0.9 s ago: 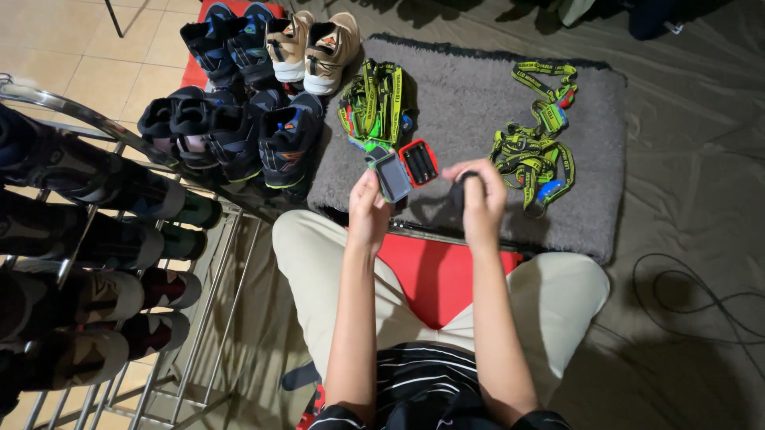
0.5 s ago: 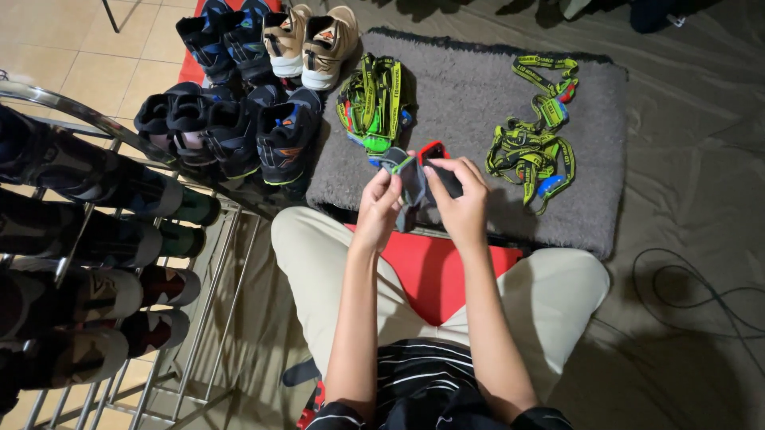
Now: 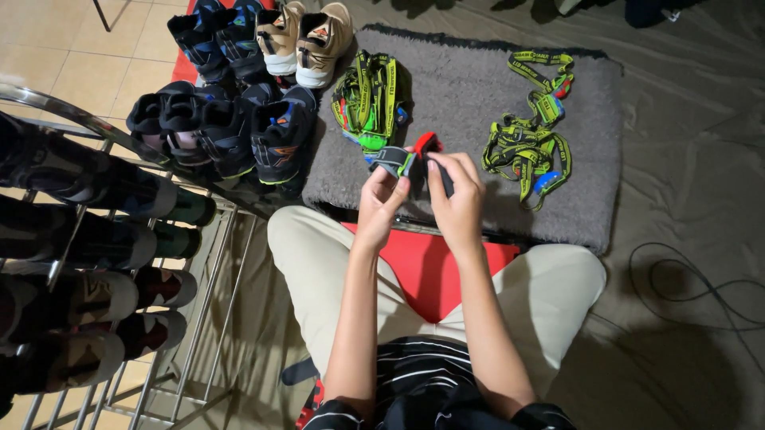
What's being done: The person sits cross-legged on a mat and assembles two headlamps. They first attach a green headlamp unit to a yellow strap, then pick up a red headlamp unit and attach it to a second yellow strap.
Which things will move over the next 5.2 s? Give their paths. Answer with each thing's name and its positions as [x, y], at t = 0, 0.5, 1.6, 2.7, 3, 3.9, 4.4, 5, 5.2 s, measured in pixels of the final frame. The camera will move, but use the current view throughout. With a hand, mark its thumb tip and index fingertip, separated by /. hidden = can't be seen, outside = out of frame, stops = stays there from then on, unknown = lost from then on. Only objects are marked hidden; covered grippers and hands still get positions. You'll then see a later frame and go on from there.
dark cleaning cloth: [438, 179] [458, 185] [449, 180] [460, 159] [438, 163] [462, 185] [446, 184] stops
left hand: [410, 172]/[409, 147] [394, 167]/[399, 148] [406, 171]/[409, 151] [387, 164]/[391, 143] [401, 168]/[403, 145] [393, 166]/[403, 151] [404, 162]/[397, 161] [400, 167]/[399, 174] [389, 164]/[397, 166]
right hand: [433, 161]/[427, 155] [440, 182]/[441, 175] [442, 163]/[442, 159] [459, 155]/[452, 148] [434, 159]/[428, 147] [450, 153]/[443, 155] [410, 202]/[423, 156] stops

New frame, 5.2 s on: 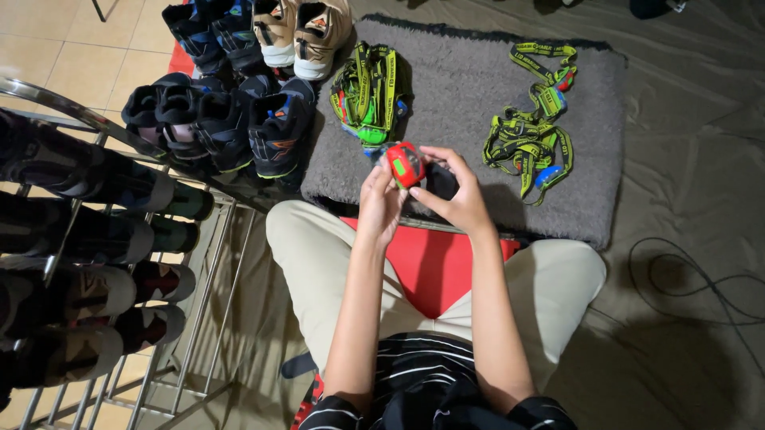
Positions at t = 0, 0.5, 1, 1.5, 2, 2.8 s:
red headlamp with gray strap: [405, 165] [399, 170] [393, 151] [398, 156] [391, 155] [409, 196]
dark cleaning cloth: [440, 182] [451, 164] [411, 150] [417, 152] [408, 183] [432, 206]
left hand: [388, 159]/[396, 161] [383, 164]/[389, 152] [402, 170]/[387, 145] [396, 168]/[380, 153] [393, 168]/[377, 155] [422, 185]/[416, 170]
right hand: [407, 192]/[419, 149] [448, 164]/[452, 150] [416, 175]/[397, 155] [421, 171]/[412, 154] [418, 179]/[417, 176] [406, 205]/[407, 189]

